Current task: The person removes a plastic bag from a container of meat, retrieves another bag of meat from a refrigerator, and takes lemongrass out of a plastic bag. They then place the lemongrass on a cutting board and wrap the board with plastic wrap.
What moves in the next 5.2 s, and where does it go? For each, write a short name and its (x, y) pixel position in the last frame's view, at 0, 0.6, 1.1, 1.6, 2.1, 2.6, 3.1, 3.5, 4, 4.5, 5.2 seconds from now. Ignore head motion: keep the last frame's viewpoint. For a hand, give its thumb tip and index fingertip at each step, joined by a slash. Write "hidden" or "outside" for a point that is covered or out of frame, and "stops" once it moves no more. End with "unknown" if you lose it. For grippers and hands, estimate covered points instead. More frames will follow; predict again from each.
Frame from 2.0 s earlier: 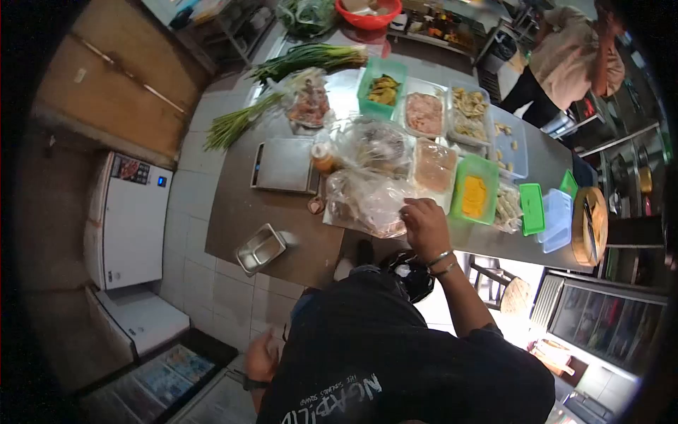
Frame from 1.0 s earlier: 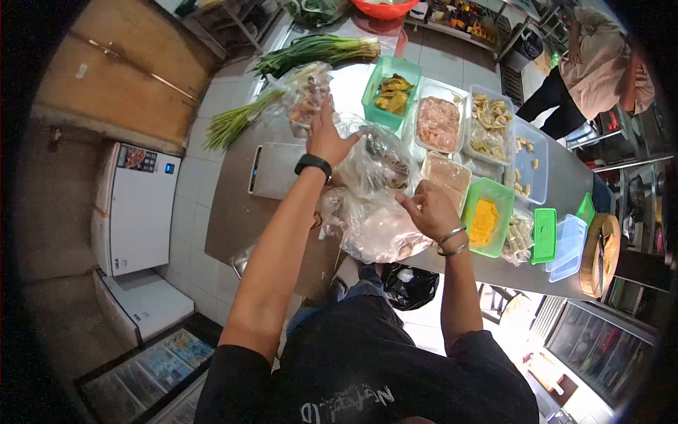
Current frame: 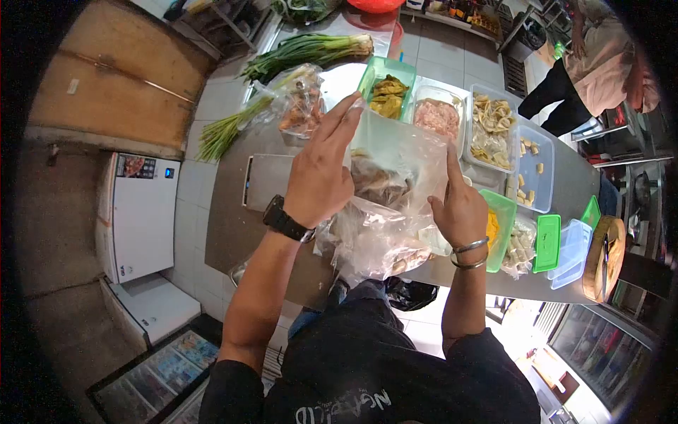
clear plastic bag of dark food: (390, 170) (374, 175) (369, 180) (368, 180) (371, 189) (369, 193) (368, 180) (353, 221) stops
large clear plastic bag of pale meat: (376, 244) (376, 244) (376, 244) (376, 244) (376, 244) (376, 244) (376, 244) (364, 254) (382, 247) (354, 254) (356, 260)
left hand: (332, 159)/(359, 105) (336, 187)/(341, 138) (331, 210)/(335, 150) (337, 202)/(339, 140) (341, 209)/(338, 146) (336, 214)/(334, 150) (343, 162)/(317, 101) (329, 233)/(326, 203) (351, 234)/(343, 203) (316, 220)/(319, 199) (277, 253)/(293, 222)
right hand: (435, 200)/(452, 142) (373, 179)/(378, 165) (389, 179)/(394, 167) (386, 185)/(396, 177) (381, 212)/(379, 182) (394, 183)/(386, 174) (394, 165)/(391, 159) (388, 271)/(386, 263) (420, 218)/(429, 211) (373, 250)/(366, 243) (391, 228)/(399, 204)

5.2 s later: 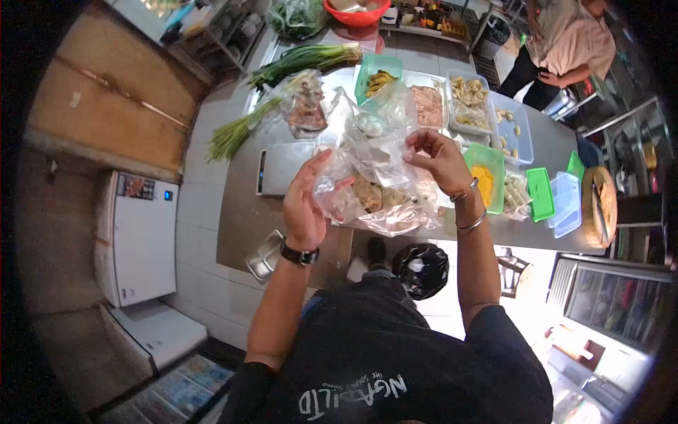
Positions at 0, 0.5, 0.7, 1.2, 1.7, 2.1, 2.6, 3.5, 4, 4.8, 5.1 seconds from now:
large clear plastic bag of pale meat: (381, 193) (368, 189) (370, 193) (370, 196) (372, 195) (373, 202) (384, 214) (384, 197) (371, 197) (384, 197) (384, 197)
left hand: (320, 170)/(331, 149) (339, 155)/(347, 162) (357, 168)/(362, 170) (349, 164)/(355, 168) (350, 163)/(357, 169) (364, 195)/(360, 160) (359, 203)/(365, 202) (370, 206)/(377, 191) (370, 206)/(369, 196) (283, 373)/(285, 358) (236, 394)/(236, 388)
right hand: (408, 152)/(410, 136) (377, 184)/(375, 170) (384, 178)/(383, 162) (390, 170)/(389, 165) (392, 169)/(391, 161) (393, 201)/(387, 195) (401, 192)/(392, 187) (391, 200)/(392, 192) (389, 202)/(389, 196) (359, 306)/(372, 312) (311, 329)/(327, 327)

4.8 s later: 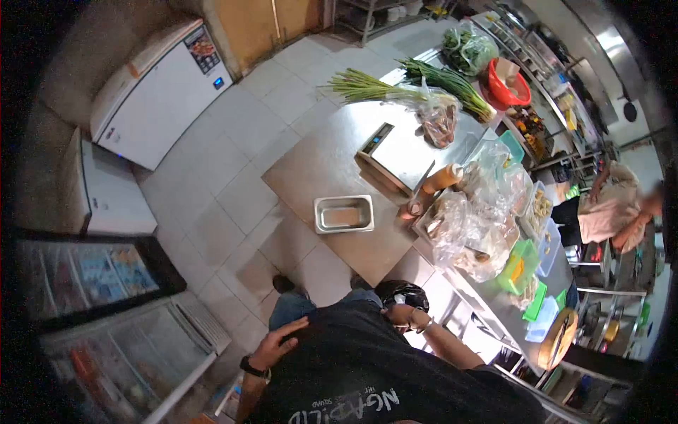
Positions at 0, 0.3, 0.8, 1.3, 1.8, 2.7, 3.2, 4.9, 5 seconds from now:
small plastic bag of reddish-brown pieces: (439, 120) (439, 120) (439, 120) (439, 120) (439, 120) (448, 123) (365, 58) (242, 208) (246, 214)
left hand: (301, 340)/(309, 324) (210, 338)/(211, 330) (78, 209)/(97, 199) (174, 189)/(175, 190) (194, 121)/(198, 119) (241, 77)/(246, 75) (318, 37)/(344, 29) (244, 209)/(250, 206) unknown
right hand: (384, 308)/(386, 319) (320, 304)/(332, 310) (265, 260)/(276, 261) (246, 169)/(256, 171) (281, 110)/(293, 113) (439, 124)/(452, 116) (364, 63)/(370, 64) (127, 416)/(131, 416) unknown

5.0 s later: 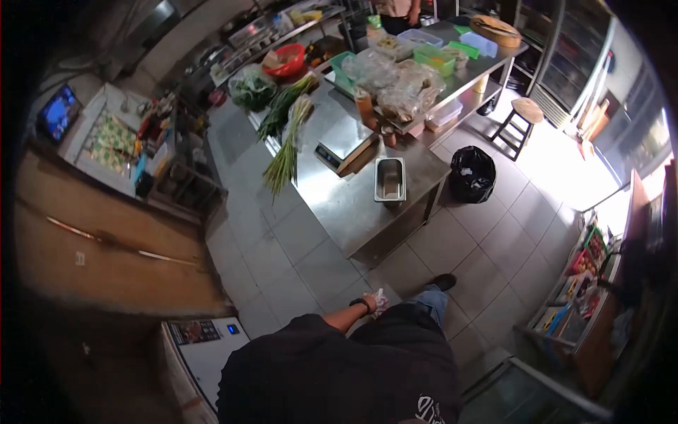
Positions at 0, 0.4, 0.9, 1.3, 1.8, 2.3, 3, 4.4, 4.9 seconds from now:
small plastic bag of reddish-brown pieces: (377, 299) (401, 282) (430, 259) (452, 240) (469, 247) (457, 251) (564, 341) outside outside
glass refrigerator door: (524, 397) (556, 416) hidden outside outside outside stops

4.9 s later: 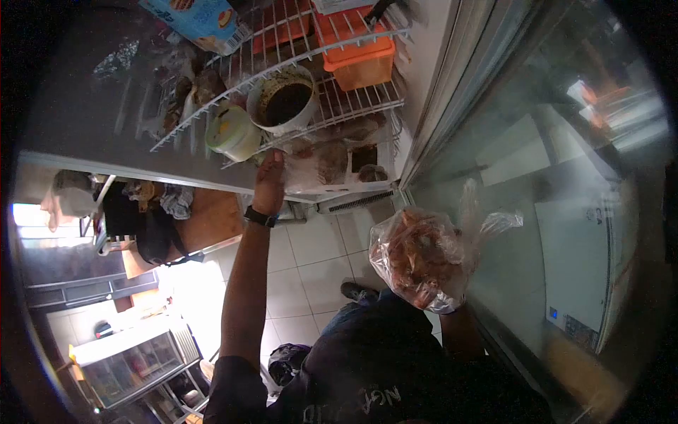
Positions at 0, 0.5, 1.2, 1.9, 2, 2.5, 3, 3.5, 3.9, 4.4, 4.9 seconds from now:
small plastic bag of reddish-brown pieces: (422, 258) (430, 233) (394, 170) (396, 172) (400, 170) (382, 160) (373, 153) (337, 155) (359, 152) hidden hidden
clear plastic storage bin: (337, 164) (333, 170) (333, 170) (333, 170) (333, 170) (333, 170) (333, 170) (333, 170) (347, 159) (346, 128) hidden
small plastic bag of pale pieces: (312, 164) (319, 164) (300, 163) (299, 161) (298, 159) (303, 157) (303, 155) (327, 169) (315, 161) hidden hidden
left hand: (284, 165)/(287, 160) (324, 167)/(330, 150) (337, 157)/(335, 130) (336, 154)/(336, 125) (345, 149)/(346, 123) (313, 155)/(315, 132) (286, 167)/(278, 147) (299, 172)/(298, 156) (324, 167)/(321, 142) (328, 237)/(323, 219) (363, 381)/(365, 367)
right hand: (454, 256)/(427, 227) (460, 235)/(434, 211) (428, 156)/(397, 145) (438, 151)/(401, 136) (441, 158)/(403, 141) (418, 147)/(384, 137) (385, 139)/(373, 136) (334, 190)/(318, 156) (377, 143)/(369, 123) (349, 133)/(351, 109) (363, 267)/(344, 258)

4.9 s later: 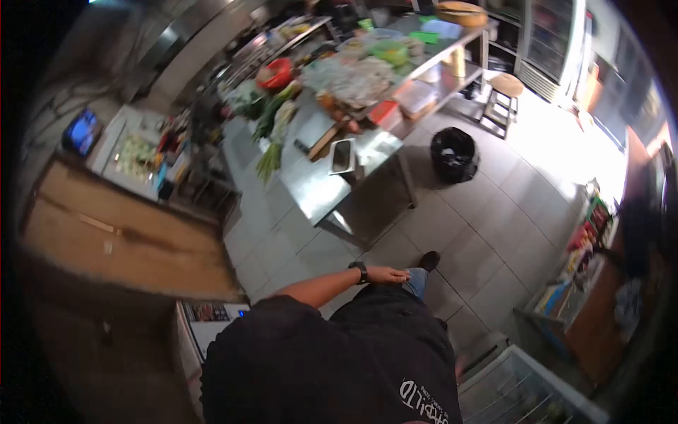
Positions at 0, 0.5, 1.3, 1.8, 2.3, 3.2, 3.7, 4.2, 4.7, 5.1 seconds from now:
bunch of lemongrass in a plastic sleeve: (278, 136) (278, 136) (278, 136) (278, 136) (278, 136) (278, 136) (278, 136) (283, 138) (272, 145) (248, 156)
glass refrigerator door: (524, 394) (524, 394) (516, 386) (515, 399) (519, 367) (496, 373) stops
left hand: (406, 272)/(410, 276) (334, 271)/(332, 273) (333, 263)/(337, 264) (321, 268)/(321, 274) (325, 275)/(327, 279) (301, 234)/(300, 235) (270, 149)/(268, 146) (287, 139)/(277, 138) (275, 143)/(277, 144) (241, 148)/(261, 146)
right hand: (456, 358)/(476, 355) (428, 300)/(441, 292) (414, 321)/(421, 320) (460, 335)/(472, 336) (502, 357)/(517, 355) (437, 315)/(444, 321) (400, 298)/(398, 307) (348, 296)/(353, 303) (355, 297)/(367, 294) (311, 219)/(321, 203)

